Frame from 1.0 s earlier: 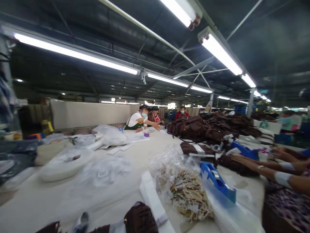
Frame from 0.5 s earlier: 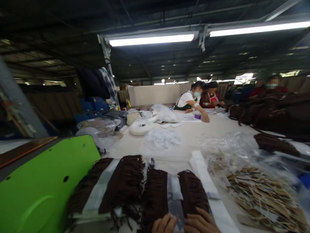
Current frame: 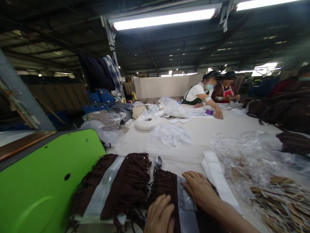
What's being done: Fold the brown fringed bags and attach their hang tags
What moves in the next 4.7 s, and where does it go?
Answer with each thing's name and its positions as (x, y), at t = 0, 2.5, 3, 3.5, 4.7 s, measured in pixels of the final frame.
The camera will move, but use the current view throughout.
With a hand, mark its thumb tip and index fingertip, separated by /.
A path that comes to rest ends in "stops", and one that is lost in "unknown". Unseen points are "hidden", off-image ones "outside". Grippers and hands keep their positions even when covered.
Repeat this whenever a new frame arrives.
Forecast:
brown fringed bag with paper band: (183, 204) (185, 194) stops
brown cardboard hang tag with string: hidden hidden outside (288, 182) (213, 202)
right hand: (184, 182)/(181, 178) (306, 199)/(307, 206) outside (297, 169)/(295, 177) (227, 163)/(221, 163)

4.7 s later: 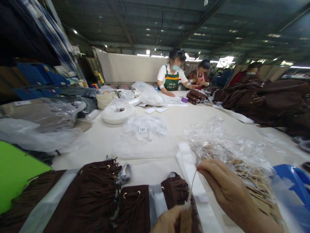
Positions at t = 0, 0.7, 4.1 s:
brown cardboard hang tag with string: (186, 219) (177, 211) (174, 228)
left hand: outside/(194, 220) (178, 208)/(183, 204) outside
right hand: (203, 172)/(197, 171) (200, 172)/(194, 177) (202, 187)/(200, 188)

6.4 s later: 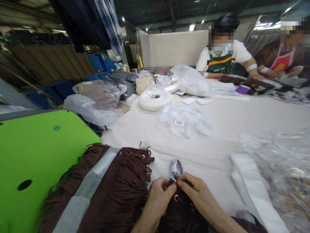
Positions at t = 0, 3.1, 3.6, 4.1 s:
brown fringed bag with paper band: (196, 220) (175, 199) (172, 195) (178, 200)
right hand: (178, 181)/(178, 189) (171, 184)/(166, 188) (175, 185)/(161, 181) (167, 179)/(170, 186)

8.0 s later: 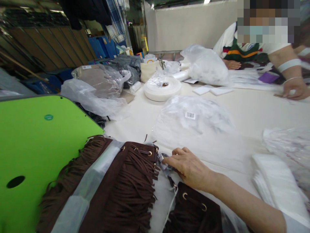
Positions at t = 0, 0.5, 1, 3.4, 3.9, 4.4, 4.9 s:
brown fringed bag with paper band: (211, 217) (220, 224) (230, 232) (233, 223) (214, 218) (228, 232) outside
right hand: (181, 168)/(165, 165) (193, 165)/(187, 169) (201, 179)/(198, 183) (211, 222)/(201, 224) (210, 213)/(195, 206) (202, 203)/(195, 206) (206, 197)/(197, 199)

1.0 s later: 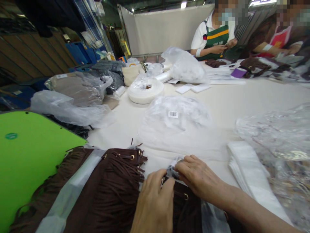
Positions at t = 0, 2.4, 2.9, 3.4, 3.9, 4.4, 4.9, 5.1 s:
brown fringed bag with paper band: (206, 217) (209, 208) (193, 208) (206, 218) (214, 222) (210, 221) outside outside
right hand: (182, 173)/(179, 178) (191, 212)/(183, 216) (190, 203)/(177, 200) (184, 196)/(179, 200) (187, 190)/(181, 193) (231, 210)/(212, 197) outside/(221, 218) outside/(236, 224)

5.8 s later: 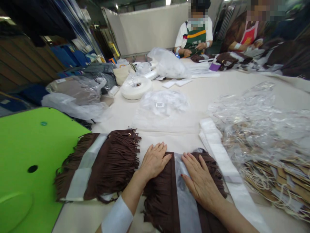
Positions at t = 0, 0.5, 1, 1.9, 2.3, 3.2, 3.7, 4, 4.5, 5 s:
brown fringed bag with paper band: (184, 194) (185, 207) (184, 215) (170, 202) (178, 198) (183, 206) (184, 207) (176, 215) (176, 224) (179, 222)
left hand: (169, 154)/(166, 145) (166, 173)/(165, 155) (144, 219)/(149, 203) (147, 202)/(149, 217) (153, 215)/(150, 217) (151, 212)/(152, 215) (150, 219)/(148, 225) (149, 221)/(149, 225) (131, 207)/(133, 200) (167, 190)/(158, 166)
right hand: (183, 173)/(180, 157) (182, 192)/(180, 170) outside/(158, 217) unknown

